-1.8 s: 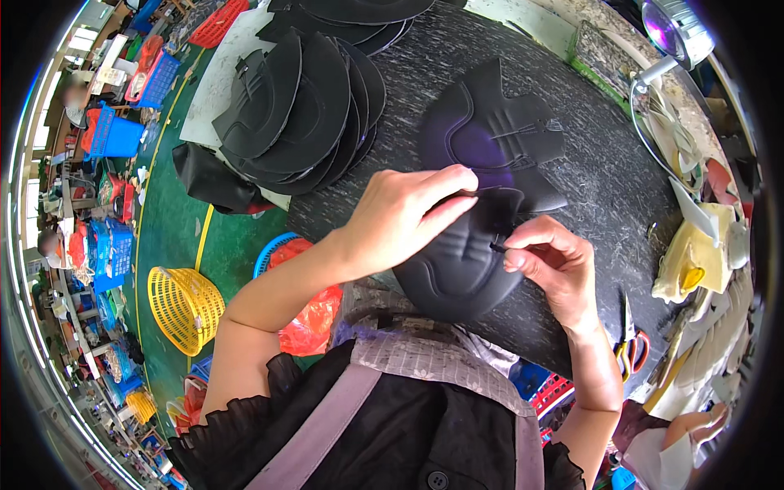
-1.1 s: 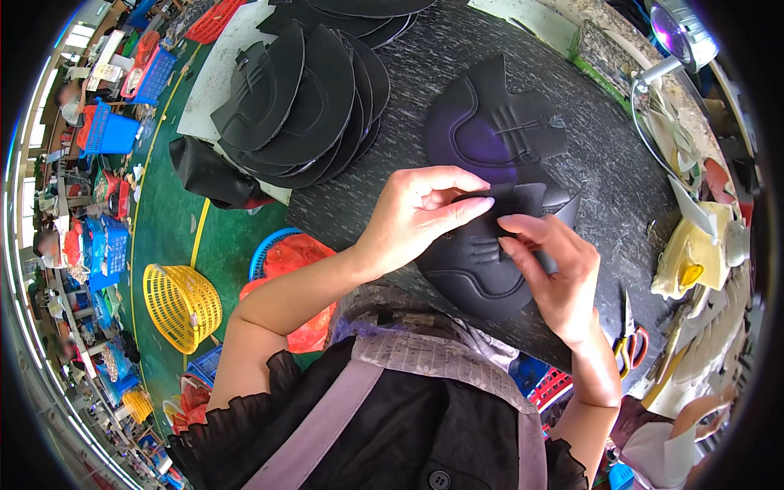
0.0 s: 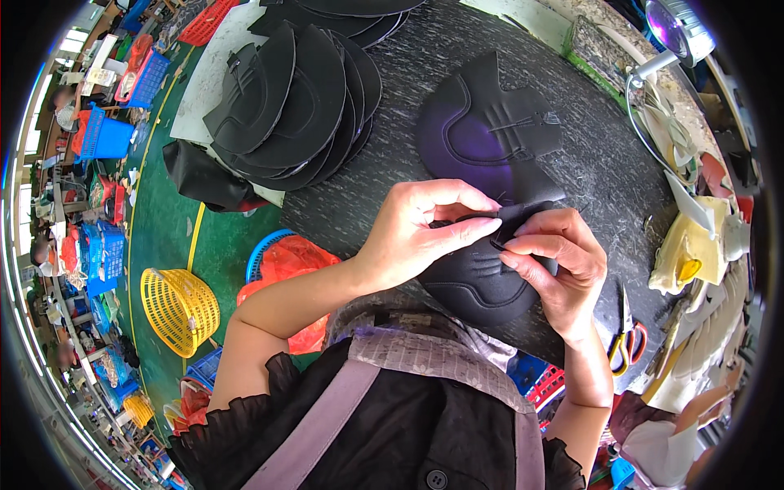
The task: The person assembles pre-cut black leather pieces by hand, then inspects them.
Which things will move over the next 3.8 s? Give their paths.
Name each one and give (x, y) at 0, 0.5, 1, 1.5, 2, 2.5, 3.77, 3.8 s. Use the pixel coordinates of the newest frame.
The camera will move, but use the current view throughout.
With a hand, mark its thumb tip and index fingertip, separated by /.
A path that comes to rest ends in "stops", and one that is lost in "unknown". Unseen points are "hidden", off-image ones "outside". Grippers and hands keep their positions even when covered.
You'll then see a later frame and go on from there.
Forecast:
black leather shoe upper: (483, 269) (484, 277) (469, 295) (450, 294) (452, 298) (458, 292) (246, 102) (246, 102)
left hand: (484, 230)/(493, 211) (486, 239)/(495, 221) (484, 270)/(491, 236) (484, 253)/(482, 238) (481, 269)/(481, 255) (475, 251)/(485, 240) (277, 72)/(274, 40) (324, 68)/(323, 27)
right hand: (504, 264)/(511, 246) (511, 253)/(534, 243) (507, 272)/(523, 245) (499, 265)/(521, 229) (490, 284)/(506, 225) (497, 259)/(506, 243) (581, 333)/(590, 322) (570, 340)/(582, 329)

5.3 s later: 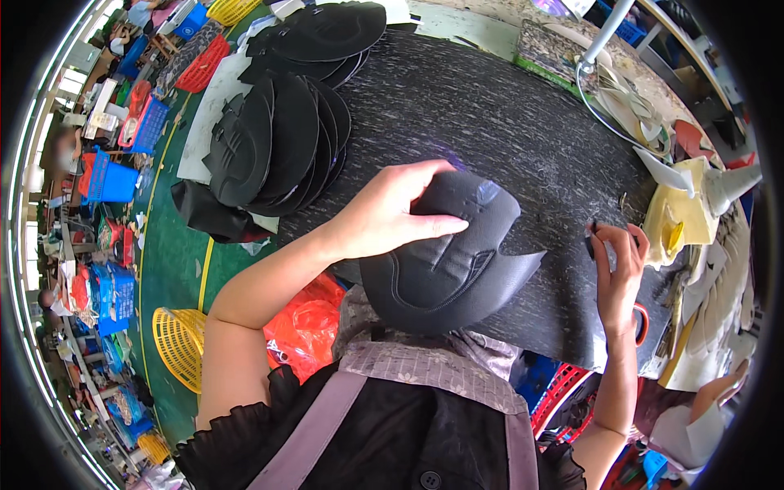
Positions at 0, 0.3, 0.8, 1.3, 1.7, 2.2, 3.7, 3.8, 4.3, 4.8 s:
black leather shoe upper: (443, 257) (435, 280) (445, 285) (444, 299) (435, 301) (438, 304) (444, 296) (442, 298) (444, 302) (449, 298)
small black strap tab: (590, 246) (591, 247) (552, 254) (503, 255) (492, 253) hidden (490, 253) (495, 254) (492, 253) (488, 248)
left hand: (456, 228)/(465, 194) (461, 249)/(466, 214) (457, 259)/(460, 232) (479, 271)/(486, 239) (478, 276)/(479, 238) (470, 270)/(484, 241) (470, 255)/(480, 232) (472, 269)/(478, 236) (470, 273)/(477, 241) (473, 268)/(464, 243)
right hand: (598, 239)/(603, 238) (599, 239)/(600, 235) (558, 267)/(562, 263) (513, 274)/(515, 258) (497, 262)/(504, 249) (466, 334)/(481, 283) (491, 270)/(504, 252) (496, 265)/(507, 253) (506, 249)/(512, 244) (502, 250)/(505, 243)

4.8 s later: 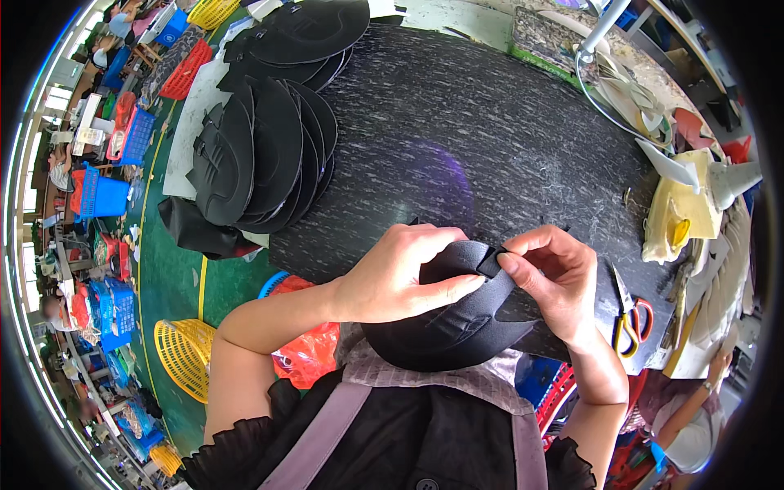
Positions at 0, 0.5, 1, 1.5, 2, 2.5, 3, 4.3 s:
black leather shoe upper: (451, 316) (445, 312) (446, 307) (460, 313) (422, 232) (422, 232) (422, 232) (423, 268)
small black strap tab: (490, 262) (489, 256) (479, 251) (475, 249) hidden hidden hidden hidden
left hand: (475, 285)/(464, 257) (474, 268)/(475, 246) (463, 242)/(460, 252) (474, 275)/(469, 262) (431, 231)/(441, 215) (458, 265)/(471, 262) (474, 271)/(487, 261) (429, 217)/(433, 202)
right hand: (505, 263)/(508, 256) (485, 274)/(489, 227) (495, 251)/(496, 244) (480, 256)/(481, 247) (608, 200)/(611, 190) (626, 205)/(624, 197) (493, 269)/(489, 255) (472, 268)/(468, 259)

